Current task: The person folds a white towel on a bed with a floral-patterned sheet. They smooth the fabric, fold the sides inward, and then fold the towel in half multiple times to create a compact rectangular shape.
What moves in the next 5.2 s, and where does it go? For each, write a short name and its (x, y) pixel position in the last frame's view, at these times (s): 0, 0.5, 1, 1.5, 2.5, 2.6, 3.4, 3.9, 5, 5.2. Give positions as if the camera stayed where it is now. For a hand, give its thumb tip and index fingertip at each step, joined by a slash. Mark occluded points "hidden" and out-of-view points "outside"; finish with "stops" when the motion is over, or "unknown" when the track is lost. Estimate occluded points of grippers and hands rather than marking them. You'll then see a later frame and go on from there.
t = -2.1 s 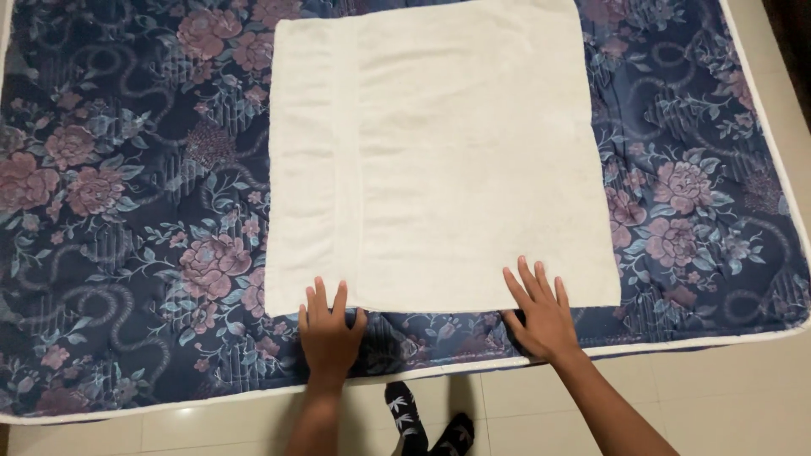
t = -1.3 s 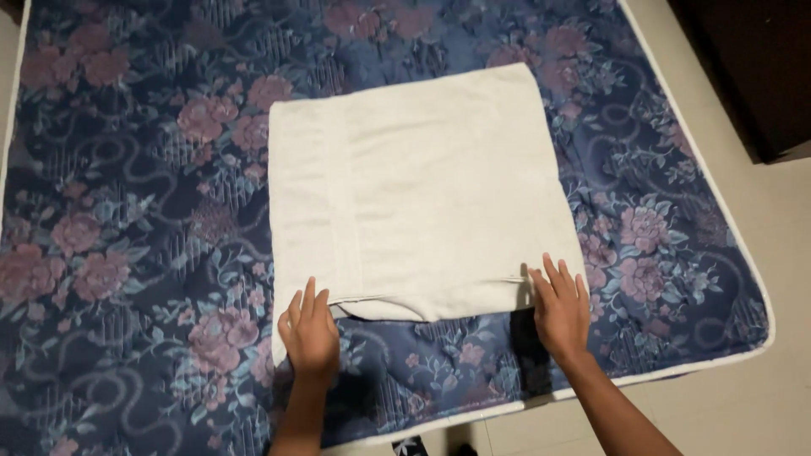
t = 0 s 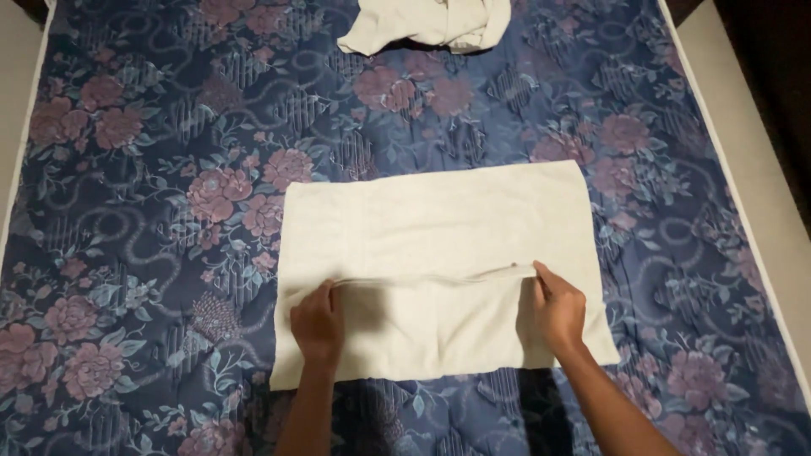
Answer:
white towel: (441, 276) (444, 261) (455, 259) (464, 246) (461, 298) (463, 302) (458, 305) (458, 308) (455, 303) (457, 299)
left hand: (340, 295)/(332, 283) (367, 256)/(345, 219) (377, 251)/(361, 219) (368, 324)/(365, 273) (374, 409)/(361, 373) (346, 385)/(329, 355) (318, 313)/(314, 282) (312, 302)/(305, 295) (327, 287)/(319, 272) (364, 302)/(359, 281)
right hand: (538, 279)/(537, 262) (515, 231)/(521, 196) (482, 244)/(492, 208) (469, 303)/(477, 250) (501, 377)/(490, 335) (472, 371)/(461, 328) (340, 307)/(331, 280) (336, 293)/(336, 282) (367, 281)/(367, 262) (419, 287)/(418, 264)

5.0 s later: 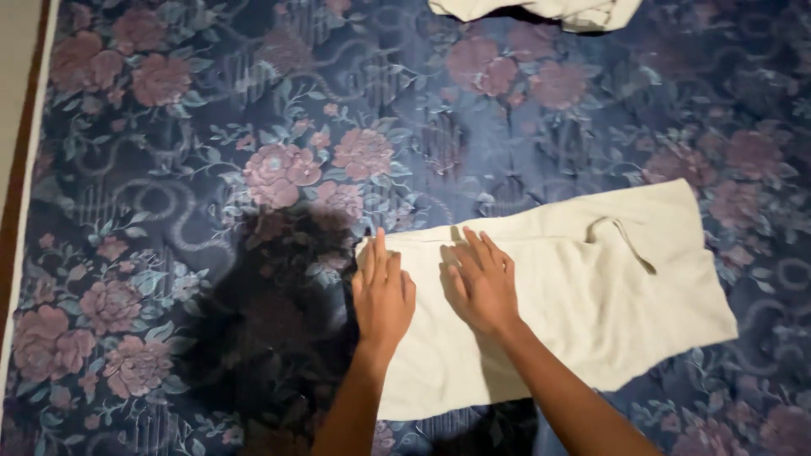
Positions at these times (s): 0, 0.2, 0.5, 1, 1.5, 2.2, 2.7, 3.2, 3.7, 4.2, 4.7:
white towel: (542, 304) (549, 301) (563, 303) (564, 316) (568, 305) (558, 314) (571, 314) (576, 310) (574, 306) (550, 328) (568, 341)
left hand: (406, 274)/(398, 255) (449, 296)/(444, 271) (539, 308)/(535, 282) (643, 310)/(644, 286) (652, 278)/(651, 248) (592, 268)/(587, 259) (594, 244)/(584, 231) (616, 302)/(604, 272) (558, 356)/(542, 324) (475, 414)/(452, 376) outside/(415, 415)
right hand: (453, 271)/(452, 249) (512, 286)/(514, 259) (635, 300)/(639, 268) (683, 284)/(682, 260) (698, 228)/(701, 218) (648, 247)/(641, 229) (666, 233)/(667, 216) (667, 294)/(662, 260) (636, 340)/(633, 295) (605, 369)/(603, 330) outside/(480, 422)

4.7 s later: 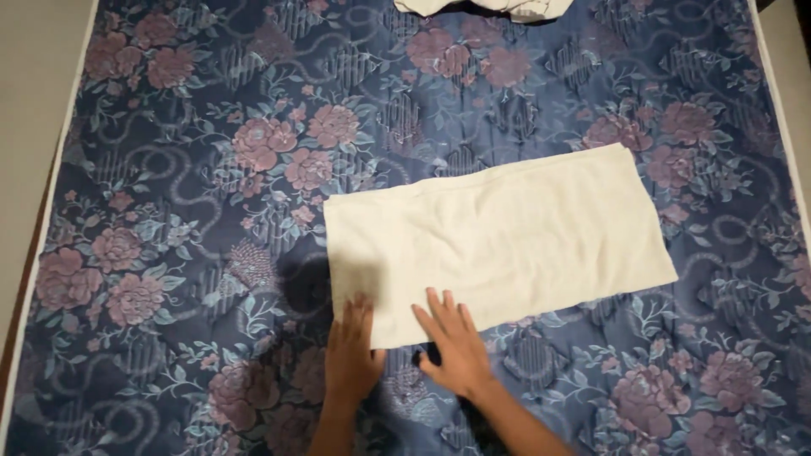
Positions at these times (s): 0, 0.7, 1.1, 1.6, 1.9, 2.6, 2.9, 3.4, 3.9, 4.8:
white towel: (494, 246) (479, 250) (452, 261) (389, 318) (383, 330) (383, 313) (380, 317) (361, 322) (342, 345) (384, 315)
left hand: (381, 347)/(368, 300) (333, 343)/(351, 308) (309, 376)/(324, 340) outside/(289, 434) outside/(278, 445) (234, 343)/(266, 322) (238, 343)/(265, 321) (203, 360)/(233, 347) (187, 385)/(204, 365) (259, 350)/(306, 324)
right hand: (424, 358)/(417, 303) (364, 348)/(359, 306) (338, 376)/(326, 329) outside/(292, 418) outside/(302, 441) outside/(313, 425) outside/(316, 424) outside/(297, 451) outside (308, 441)/(352, 396)

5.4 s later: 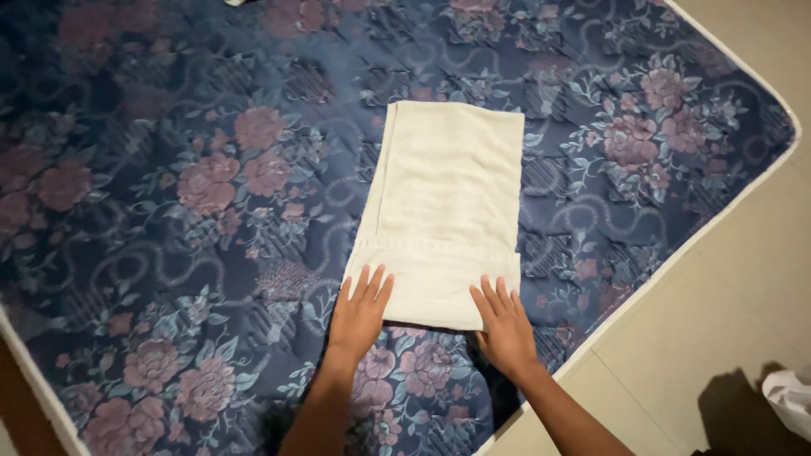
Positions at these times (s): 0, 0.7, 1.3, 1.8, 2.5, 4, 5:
white towel: (441, 218) (429, 252) (435, 225) (430, 221) (426, 307) (355, 243) (231, 253)
left hand: (373, 304)/(388, 275) (370, 349)/(362, 325) (383, 241)/(373, 220) (396, 305)/(389, 232) (387, 386)/(383, 341) (323, 292)/(309, 251) (252, 321)/(189, 298)
right hand: (479, 330)/(473, 286) (496, 354)/(493, 319) (491, 240)/(500, 219) (478, 295)/(474, 238) (502, 358)/(486, 320) (423, 241)/(391, 213) (297, 195)/(246, 187)

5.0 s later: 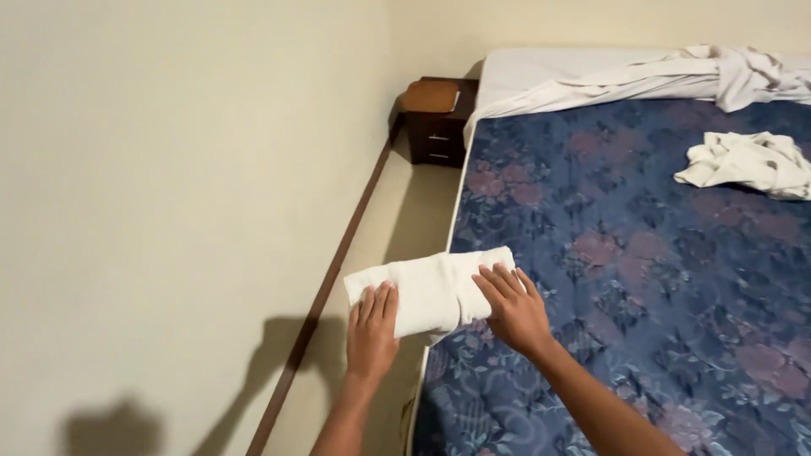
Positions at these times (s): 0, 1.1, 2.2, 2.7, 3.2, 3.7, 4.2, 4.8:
white towel: (431, 293) (390, 238) (433, 231) (442, 215) (446, 225) (450, 222) (446, 227) (446, 229)
left hand: (394, 333)/(392, 288) (357, 272)/(361, 227) (395, 256)/(411, 218) (411, 230)/(429, 200) (422, 243)/(428, 214) (425, 233)/(439, 221) (428, 230)/(430, 221) (422, 246)/(442, 223)
right hand: (494, 307)/(477, 274) (446, 257)/(432, 223) (472, 256)/(469, 224) (476, 243)/(475, 216) (456, 264)/(471, 233) (463, 257)/(470, 229) (461, 250)/(465, 243) (468, 269)/(482, 246)

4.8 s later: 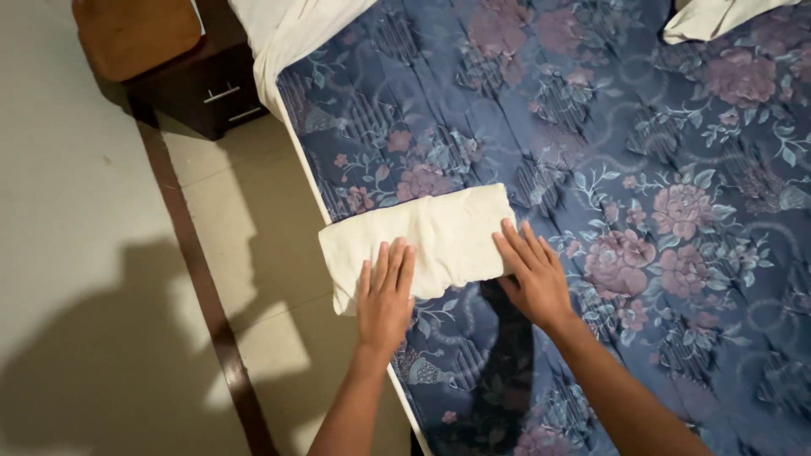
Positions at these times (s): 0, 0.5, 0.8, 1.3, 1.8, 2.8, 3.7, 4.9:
white towel: (421, 246) (416, 243) (413, 246) (450, 237) (469, 229) (474, 230) (468, 254) (461, 263)
left hand: (412, 296)/(410, 247) (390, 308)/(372, 252) (359, 319)/(335, 274) (358, 308)/(366, 271) (427, 298)/(405, 245) (456, 282)/(460, 221) (498, 307)/(456, 248) (399, 237)/(398, 229)
right hand: (498, 277)/(494, 237) (499, 269)/(495, 228) (452, 288)/(446, 242) (522, 253)/(504, 222) (529, 260)/(516, 222) (584, 261)/(577, 227) (507, 243)/(514, 204) (516, 250)/(518, 216)

